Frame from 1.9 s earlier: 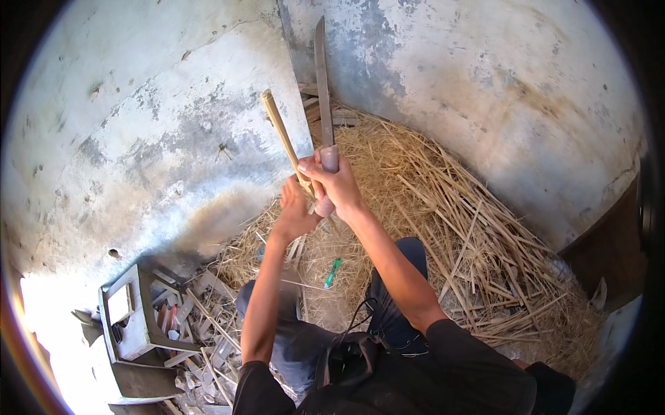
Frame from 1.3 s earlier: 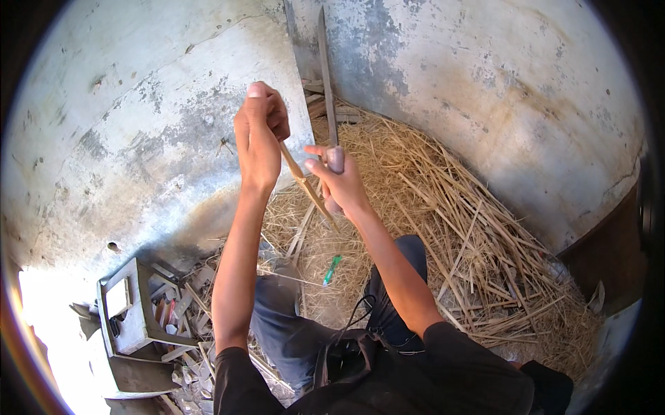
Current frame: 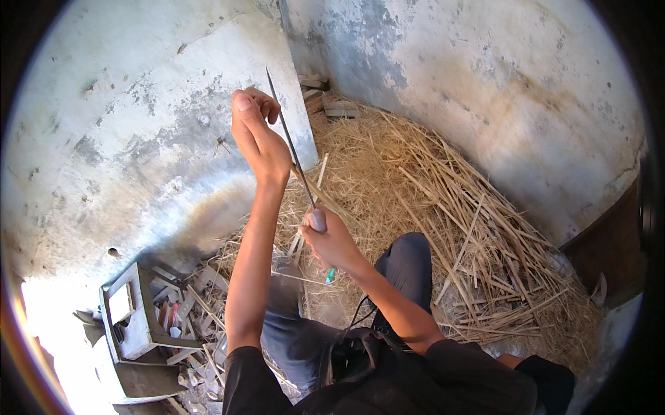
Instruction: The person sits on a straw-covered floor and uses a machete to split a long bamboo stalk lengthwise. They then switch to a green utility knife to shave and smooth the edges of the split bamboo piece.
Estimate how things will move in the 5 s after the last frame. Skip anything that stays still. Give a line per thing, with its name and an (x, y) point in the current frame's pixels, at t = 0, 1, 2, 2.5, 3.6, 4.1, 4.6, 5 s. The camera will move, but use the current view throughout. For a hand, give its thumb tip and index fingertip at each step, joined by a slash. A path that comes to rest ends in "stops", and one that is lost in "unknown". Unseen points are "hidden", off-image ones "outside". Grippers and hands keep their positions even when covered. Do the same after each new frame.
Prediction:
machete with a long dark blade: (297, 164) (293, 155) (308, 164) (303, 165) (308, 177) (301, 176) (307, 180) (275, 151)
left hand: (234, 94)/(264, 107) (247, 87)/(269, 95) (268, 91)/(274, 91) (259, 90)/(264, 88) (256, 103)/(261, 98) (246, 95)/(250, 90) (251, 104)/(253, 98) (250, 102)/(251, 102)
right hand: (296, 225)/(305, 224) (294, 216)/(302, 213) (307, 224)/(317, 223) (308, 228)/(315, 227) (314, 242)/(319, 239) (310, 243)/(318, 242) (311, 243)/(317, 241) (289, 212)/(298, 210)

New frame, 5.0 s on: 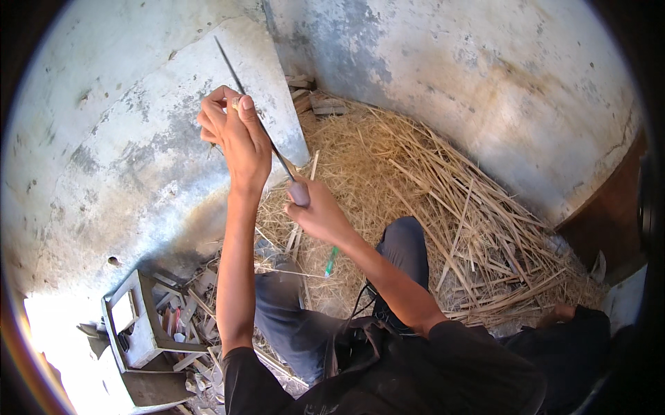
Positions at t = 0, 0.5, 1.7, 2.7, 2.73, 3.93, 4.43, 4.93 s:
machete with a long dark blade: (272, 145) (323, 212) (282, 181) (267, 164) (263, 161) (262, 158) (262, 154) (269, 154)
long split bamboo piece: (288, 166) (276, 160) (271, 170) (269, 168) (271, 169) (280, 173) (278, 170) (280, 165)
left hand: (249, 98)/(249, 99) (220, 98)/(234, 100) (194, 117)/(222, 135) (200, 115)/(223, 135) (201, 115)/(225, 135) (203, 118)/(233, 137) (207, 113)/(231, 124) (217, 106)/(235, 114)
right hand: (289, 203)/(297, 201) (321, 249)/(329, 251) (287, 230)/(294, 238) (273, 215)/(281, 222) (272, 213)/(280, 219) (278, 213)/(287, 218) (282, 211)/(290, 212) (288, 208)/(296, 210)

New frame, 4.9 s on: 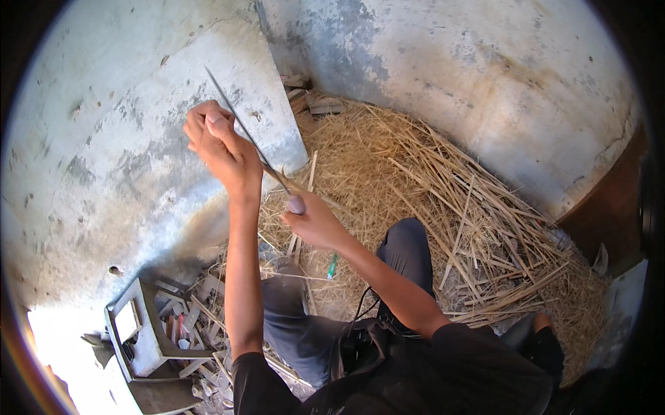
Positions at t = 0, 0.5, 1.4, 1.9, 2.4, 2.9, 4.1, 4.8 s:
machete with a long dark blade: (265, 161) (263, 163) (344, 202) (333, 219) (291, 189) (269, 167) (273, 169) (293, 189)
long split bamboo piece: (276, 174) (273, 178) (178, 224) (229, 198) (261, 163) (265, 161) (266, 165) (266, 168)
left hand: (208, 116)/(227, 123) (202, 121)/(222, 124) (59, 239)/(69, 255) (126, 168)/(144, 178) (182, 92)/(207, 114) (196, 90)/(217, 108) stops
right hand: (287, 216)/(295, 217) (290, 220)/(296, 223) (330, 223)/(334, 231) (327, 241)/(336, 252) (292, 225)/(299, 239) (266, 210)/(275, 223) (277, 214)/(287, 219) (298, 228)/(305, 234)

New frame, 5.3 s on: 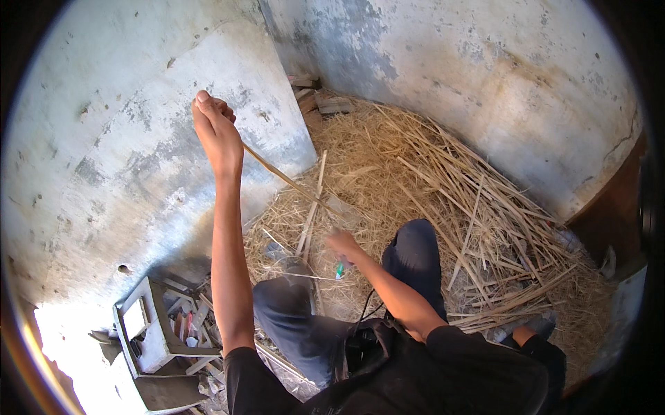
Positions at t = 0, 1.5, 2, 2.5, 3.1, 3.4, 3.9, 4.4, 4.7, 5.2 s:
machete with a long dark blade: (329, 216) (324, 197) (330, 208) (335, 220) (333, 218) (315, 191) (333, 212) (343, 238) (343, 228) (328, 218)
long split bamboo piece: (272, 169) (289, 155) (277, 158) (263, 165) (272, 166) (277, 162) (280, 164) (272, 169) (266, 168) (264, 168)
left hand: (203, 92)/(223, 107) (266, 111)/(282, 135) (246, 119)/(264, 142) (230, 131)/(247, 149) (241, 128)/(257, 149) (250, 123)/(263, 147) (260, 124)/(267, 150) (258, 126)/(265, 151) (234, 133)/(250, 152) (226, 135)/(246, 152)
right hand: (326, 236)/(331, 244) (321, 223)/(330, 230) (329, 230)/(335, 238) (334, 241)/(338, 247) (333, 240)/(338, 245) (318, 225)/(325, 231) (330, 237)/(334, 242) (344, 253)/(346, 253) (343, 249)/(345, 251) (327, 242)/(333, 248)

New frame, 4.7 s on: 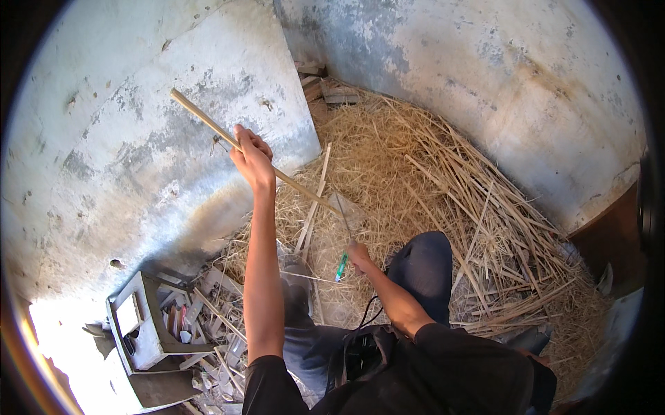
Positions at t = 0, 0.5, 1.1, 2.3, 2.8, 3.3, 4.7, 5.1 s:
machete with a long dark blade: (347, 226) (332, 216) (334, 214) (340, 222) (322, 206) (343, 144) (282, 171) (273, 189)
long split bamboo piece: (270, 167) (267, 166) (264, 168) (286, 164) (264, 188) (272, 248) (331, 165) (309, 182)
left hand: (234, 124)/(252, 147) (225, 127)/(248, 146) (231, 127)/(245, 152) (251, 120)/(263, 147) (228, 150)/(239, 173) (165, 339)/(186, 347) (309, 263)/(315, 279) (298, 285)/(308, 303)
right hand: (345, 248)/(347, 250) (330, 242)/(335, 249) (332, 242)/(335, 249) (332, 240)/(337, 242) (325, 235)/(329, 240) (321, 190)/(311, 193) (342, 200)/(349, 194) (342, 207)/(344, 199)

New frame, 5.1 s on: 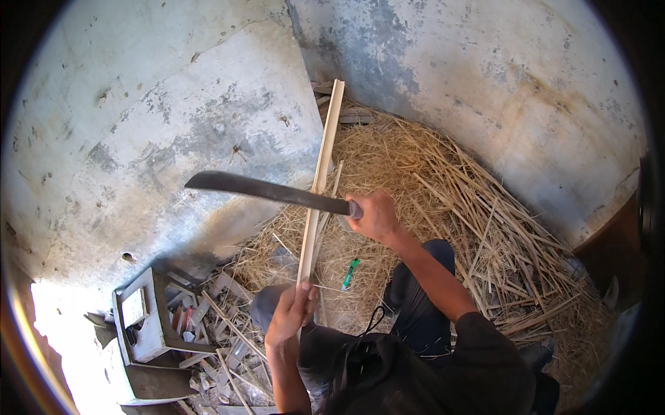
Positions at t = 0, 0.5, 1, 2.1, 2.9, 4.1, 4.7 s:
machete with a long dark blade: (286, 195) (276, 227) (283, 235) (286, 239) (483, 267) hidden hidden
long split bamboo piece: (318, 189) (310, 198) (311, 205) (312, 219) (264, 256) (276, 253) (280, 254)
left hand: (303, 281)/(312, 299) (300, 284)/(307, 304) (301, 289)/(305, 312) (301, 307)/(304, 328) (262, 320)/(271, 336) (268, 318)/(281, 331) (275, 318)/(290, 329)
right hand: (348, 214)/(349, 206) (340, 219)/(339, 211) (344, 221)/(344, 214) (347, 208)/(349, 207) (484, 282)/(484, 290) (486, 342)/(491, 345) (407, 199)/(404, 195)

